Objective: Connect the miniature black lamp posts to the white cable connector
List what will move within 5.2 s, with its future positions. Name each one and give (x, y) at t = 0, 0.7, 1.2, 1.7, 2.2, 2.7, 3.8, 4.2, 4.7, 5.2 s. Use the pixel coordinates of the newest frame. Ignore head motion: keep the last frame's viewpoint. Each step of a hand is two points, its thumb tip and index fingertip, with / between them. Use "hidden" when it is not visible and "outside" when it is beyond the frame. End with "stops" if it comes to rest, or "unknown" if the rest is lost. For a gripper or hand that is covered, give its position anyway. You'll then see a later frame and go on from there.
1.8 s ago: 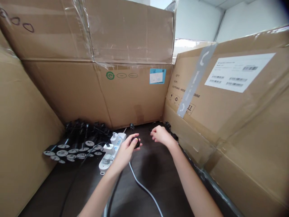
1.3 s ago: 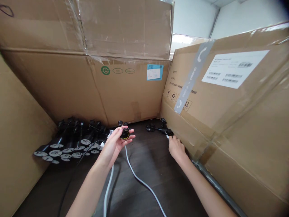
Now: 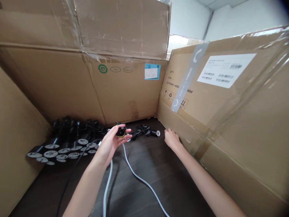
white round base cap: (163, 135) (136, 131) (125, 133) (125, 132) (127, 132) (129, 135) (126, 130) (125, 130) (122, 129) (122, 128)
left hand: (119, 127)/(124, 126) (120, 127)/(124, 128) (122, 131)/(121, 125) (124, 130)/(123, 126) (127, 131)/(125, 127) (131, 132)/(132, 127) (124, 130)/(126, 122) (126, 133)/(123, 119) (122, 129)/(122, 120) (123, 129)/(123, 119)
right hand: (162, 135)/(163, 133) (138, 128)/(131, 129) (129, 129)/(128, 128) (128, 129)/(130, 126) (130, 129)/(131, 127) (130, 133)/(131, 128) (127, 126)/(119, 123) (128, 125)/(120, 122) (127, 130)/(117, 120) (127, 129)/(119, 119)

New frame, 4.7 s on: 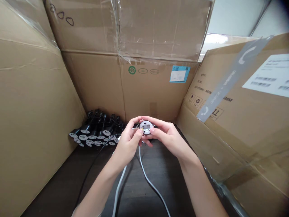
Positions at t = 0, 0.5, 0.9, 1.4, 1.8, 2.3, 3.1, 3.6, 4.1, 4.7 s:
miniature black lamp post: (143, 124) (143, 124) (143, 125) (143, 125) (143, 126) (143, 126) (145, 123) (140, 122) (136, 124) (140, 124)
white round base cap: (146, 127) (146, 127) (147, 129) (147, 129) (147, 130) (148, 129) (148, 130) (137, 140) hidden hidden
left hand: (144, 128)/(145, 119) (145, 128)/(145, 118) (145, 127)/(147, 119) (145, 128)/(147, 120) (146, 128)/(148, 121) (144, 127)/(146, 117) (148, 133)/(147, 116) (143, 142)/(145, 125) (145, 144)/(146, 131) (147, 147)/(151, 130)
right hand: (149, 129)/(141, 117) (149, 128)/(143, 117) (150, 131)/(142, 119) (149, 126)/(141, 119) (150, 126)/(142, 120) (152, 126)/(144, 116) (150, 131)/(142, 119) (138, 142)/(130, 131) (135, 144)/(128, 135) (136, 149)/(129, 137)

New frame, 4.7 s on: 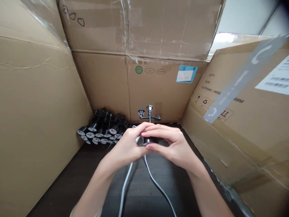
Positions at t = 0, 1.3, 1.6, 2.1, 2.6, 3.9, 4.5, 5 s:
miniature black lamp post: (149, 122) (149, 113) (104, 99) (102, 120) (101, 122) hidden hidden hidden
miniature black lamp post with wired base: hidden hidden (157, 137) (157, 137) (157, 136) (160, 115) stops
left hand: (156, 146)/(160, 129) (150, 129)/(145, 121) (106, 113)/(101, 108) (105, 122)/(104, 122) (108, 125)/(107, 123) (146, 121)/(144, 116) (149, 123)/(148, 116) (148, 124)/(144, 114)
right hand: (146, 148)/(141, 135) (149, 137)/(150, 129) (155, 130)/(156, 118) (168, 122)/(163, 120) (155, 141)/(153, 135) (158, 122)/(162, 112) (155, 124)/(154, 111) (156, 124)/(149, 113)

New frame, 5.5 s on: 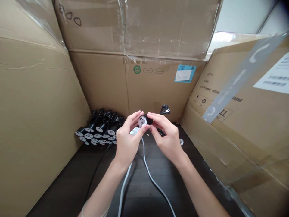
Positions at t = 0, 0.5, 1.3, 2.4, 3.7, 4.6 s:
miniature black lamp post with wired base: (154, 116) (143, 121) (150, 124) (149, 126) (151, 118) (146, 118)
left hand: (148, 125)/(141, 112) (153, 132)/(147, 114) (152, 127)/(153, 117) (150, 130)/(151, 116) (147, 130)/(144, 113) (144, 129)/(145, 122)
right hand: (152, 126)/(146, 115) (147, 130)/(145, 120) (154, 121)/(150, 119) (155, 126)/(151, 122) (150, 129)/(149, 124) (151, 129)/(145, 119)

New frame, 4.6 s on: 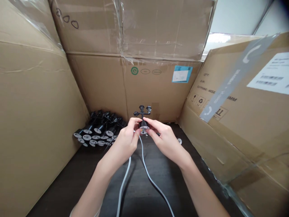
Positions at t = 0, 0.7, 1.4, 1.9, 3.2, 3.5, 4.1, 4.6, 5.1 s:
miniature black lamp post with wired base: (143, 118) (141, 116) (144, 117) (143, 116) (95, 121) (93, 122) (95, 122) hidden hidden
miniature black lamp post with wired base: hidden hidden hidden hidden (164, 134) (164, 134) (169, 135) (168, 136) (165, 125)
left hand: (141, 129)/(143, 122) (144, 129)/(143, 121) (147, 133)/(145, 124) (147, 134)/(145, 130) (96, 125)/(97, 120) (95, 125)/(97, 120) (96, 131)/(99, 122) (95, 132)/(93, 118) (100, 131)/(90, 115)
right hand: (148, 129)/(142, 119) (149, 128)/(139, 119) (147, 134)/(143, 124) (148, 134)/(145, 129) (168, 119)/(164, 116) (181, 112)/(177, 108) (170, 133)/(171, 131) (170, 138)/(171, 136) (166, 131)/(167, 130)

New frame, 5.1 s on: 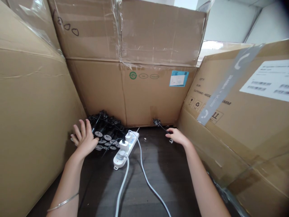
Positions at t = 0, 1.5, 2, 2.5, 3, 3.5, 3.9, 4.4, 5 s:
miniature black lamp post with wired base: (163, 128) (156, 124) (157, 123) stops
left hand: (98, 135)/(88, 119) (140, 129)/(139, 119) (141, 128)/(139, 119) (141, 130)/(140, 120) (142, 130)/(140, 121) (140, 129)/(140, 120) (141, 130)/(140, 122) (141, 134)/(144, 120) (143, 132)/(144, 121)
right hand: (165, 134)/(165, 133) (156, 120)/(151, 122) (154, 121)/(153, 123) (156, 120)/(155, 121) (155, 121)/(154, 119) (153, 122)/(153, 121) stops

